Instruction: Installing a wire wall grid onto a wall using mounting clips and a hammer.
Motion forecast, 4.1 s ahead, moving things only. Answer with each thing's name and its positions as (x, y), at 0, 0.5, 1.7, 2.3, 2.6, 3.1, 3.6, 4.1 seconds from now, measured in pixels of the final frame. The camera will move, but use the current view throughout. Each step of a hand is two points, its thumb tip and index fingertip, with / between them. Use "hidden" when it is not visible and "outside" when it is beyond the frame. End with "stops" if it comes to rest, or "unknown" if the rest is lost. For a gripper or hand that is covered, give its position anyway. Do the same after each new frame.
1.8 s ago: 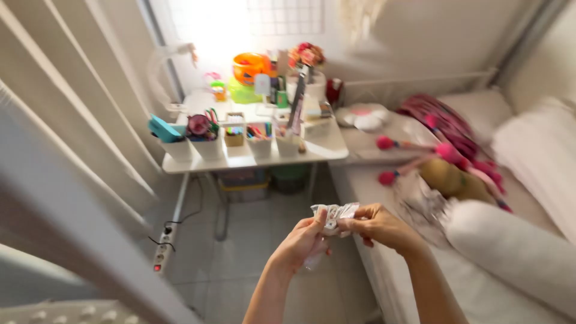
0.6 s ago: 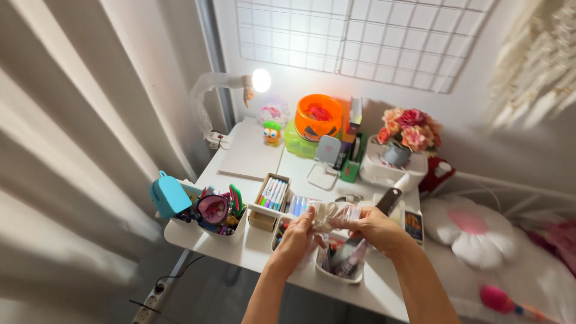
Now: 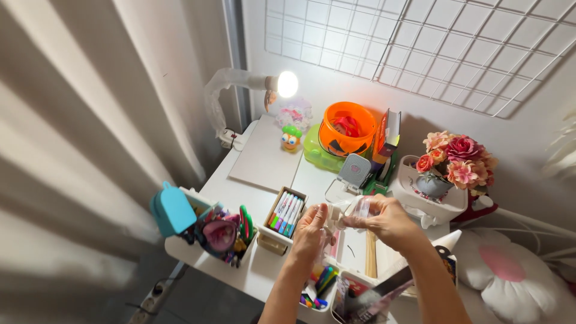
clear zip bag of white clips: (338, 219) (331, 200) (340, 216) (339, 216) (326, 221) (320, 206) (319, 211) (316, 205)
left hand: (323, 204)/(334, 208) (318, 189)/(333, 193) (339, 203)/(345, 212) (337, 206)/(346, 215) (328, 204)/(334, 218) (320, 202)/(326, 205) (323, 200)/(328, 209) (317, 196)/(326, 201)
right hand: (346, 222)/(346, 213) (345, 200)/(346, 194) (343, 226)/(351, 213) (348, 222)/(352, 219) (334, 227)/(331, 212) (331, 209)/(331, 202) (330, 212)/(325, 199) (327, 209)/(327, 195)

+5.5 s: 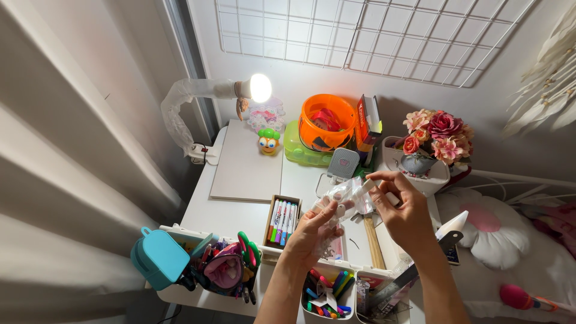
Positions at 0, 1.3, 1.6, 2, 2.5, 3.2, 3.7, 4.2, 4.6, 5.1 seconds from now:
clear zip bag of white clips: (342, 205) (315, 210) (306, 218) (266, 226) (265, 254) (252, 249) (256, 248) (274, 234) (289, 227) (293, 226)
white plastic hook clip: (368, 186) hidden hidden (321, 200) (292, 236) (285, 238) (283, 234) (301, 213) hidden hidden
left hand: (332, 203)/(341, 198) (303, 198)/(319, 194) (295, 205)/(311, 201) (256, 212)/(270, 208) (255, 243)/(270, 242) (238, 237)/(252, 234) (241, 237)/(255, 235) (260, 227)/(273, 222) (278, 217)/(290, 215) (286, 212)/(297, 213)
right hand: (373, 192)/(371, 180) (335, 188)/(327, 176) (327, 193)/(319, 193) (321, 193)/(320, 199) (293, 236)/(296, 236) (281, 233)/(288, 236) (284, 231)/(279, 232) (308, 202)/(297, 207) (304, 208)/(293, 205) (309, 225)/(306, 216)

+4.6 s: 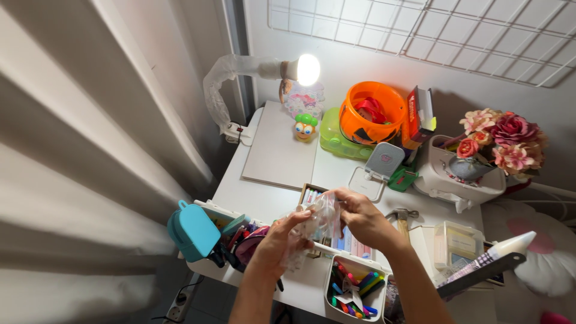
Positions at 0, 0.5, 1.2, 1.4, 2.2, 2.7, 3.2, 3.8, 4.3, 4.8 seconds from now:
clear zip bag of white clips: (313, 225) (318, 224) (314, 221) (305, 222) (276, 226) (279, 225) (280, 224) (296, 224) (307, 218) (285, 239)
white plastic hook clip: hidden hidden hidden hidden hidden hidden hidden (312, 213) (332, 199) (353, 212)
left hand: (303, 214)/(315, 212) (311, 209)/(322, 211) (309, 207)/(319, 203) (307, 211)/(310, 211) (266, 214)/(276, 212) (268, 217)/(278, 212) (270, 216)/(279, 212) (290, 215)/(298, 208) (299, 210)/(309, 210) (274, 216)/(290, 214)
right hand: (331, 206)/(319, 202) (334, 225)/(333, 216) (330, 207)/(326, 204) (325, 212)/(321, 218) (299, 226)/(299, 232) (295, 227)/(298, 234) (295, 227)/(293, 229) (322, 213)/(316, 207) (341, 206)/(334, 204) (359, 206)/(360, 219)

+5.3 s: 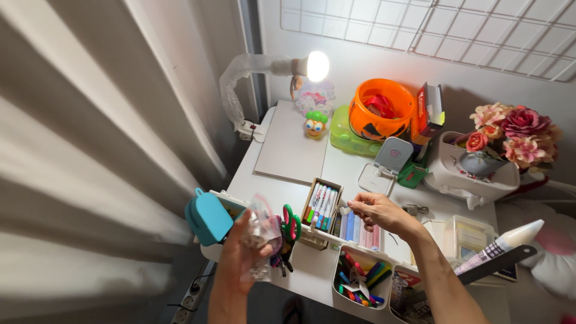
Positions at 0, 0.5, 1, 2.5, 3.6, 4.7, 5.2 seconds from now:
clear zip bag of white clips: (259, 238) (239, 272) (239, 267) (261, 257) (260, 255) (251, 285) (344, 311)
white plastic hook clip: hidden hidden hidden hidden hidden (348, 203) (365, 223)
white plastic hook clip: (346, 205) (319, 187) (261, 186) hidden (261, 169) (266, 191) (266, 191)
left hand: (245, 212)/(259, 209) (233, 247)/(243, 247) (238, 237)/(244, 243) (251, 242)/(250, 221) (246, 242)/(248, 222) (248, 250)/(244, 271) (339, 268)/(328, 276)
right hand: (350, 201)/(357, 213) (320, 187)/(330, 197) (264, 183)/(270, 188) (254, 180)/(265, 197) (256, 177)/(266, 175) (347, 207)/(356, 209) (385, 251)/(392, 246)

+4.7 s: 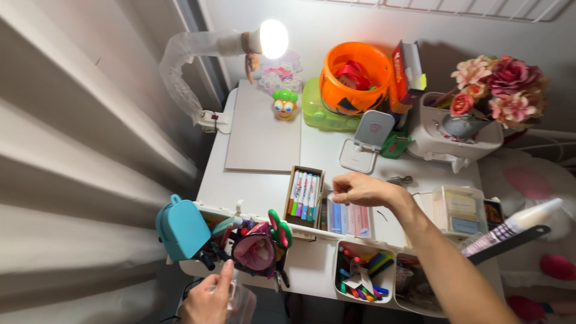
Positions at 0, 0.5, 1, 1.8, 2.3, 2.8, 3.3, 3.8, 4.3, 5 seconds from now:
clear zip bag of white clips: (239, 302) (340, 311) (341, 302) (323, 299) (324, 298) (325, 299) (325, 302) (329, 304) (319, 297) (317, 283)
white plastic hook clip: (330, 196) (350, 214) (370, 232) (375, 230) (363, 230) (364, 232) (364, 230) (373, 231) (371, 240) (369, 235)
white cup of colored markers: (364, 274) (354, 272) (356, 267) (334, 262) (332, 262) (331, 263) (338, 263) (346, 267) (344, 264) (348, 266)
left hand: (229, 266)/(229, 287) (330, 267)/(320, 276) (326, 264)/(319, 274) (307, 261)/(303, 270) (308, 261)/(304, 269) (307, 261)/(302, 268) (312, 261)/(309, 269) (319, 267)/(312, 260) (316, 259)/(313, 251) (319, 242)/(312, 247)
right hand: (330, 202)/(341, 201) (376, 240)/(382, 232) (376, 249)/(385, 232) (383, 238)/(389, 233) (375, 239)/(384, 240) (373, 248)/(384, 243) (378, 250)/(393, 240) (378, 246)/(375, 229) (375, 249)/(374, 240) (373, 248)/(375, 227)

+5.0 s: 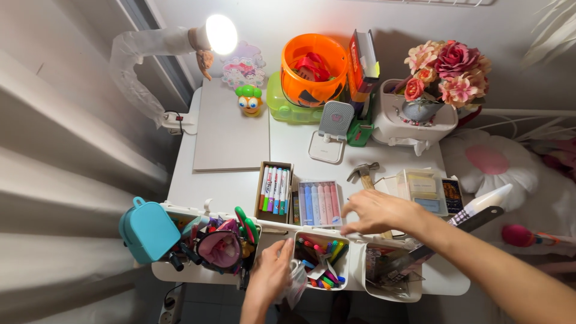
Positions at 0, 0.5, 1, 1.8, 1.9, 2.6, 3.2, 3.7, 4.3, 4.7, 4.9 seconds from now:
clear zip bag of white clips: (295, 282) (297, 245) (292, 260) (293, 249) (281, 252) (281, 272) (290, 268) (301, 253) (308, 220) (329, 210) (336, 207)
white plastic hook clip: (346, 229) hidden hidden hidden hidden (368, 244) stops
white cylindrical wall mount: hidden hidden hidden hidden (315, 271) (321, 257) (328, 242) (310, 237) hidden hidden hidden
white cup of colored markers: (322, 262) (332, 267) (333, 276) stops
left hand: (294, 241)/(290, 247) (281, 221)/(299, 233) (271, 237)/(288, 247) (289, 234)/(289, 234) (275, 239)/(275, 237) (271, 252)/(280, 249) (294, 260)/(288, 251) (302, 244)/(304, 234) (295, 219)/(302, 211) (320, 208)/(323, 208) (325, 200)/(328, 194)
right hand: (346, 241)/(349, 221) (302, 235)/(324, 240) (331, 224)/(323, 221) (330, 215)/(327, 206) (333, 208)/(330, 202) (338, 281)/(341, 279) (341, 253)/(330, 238) (321, 248)/(313, 233) (321, 207)/(318, 205) (362, 196)/(353, 197) (371, 201)/(364, 201)

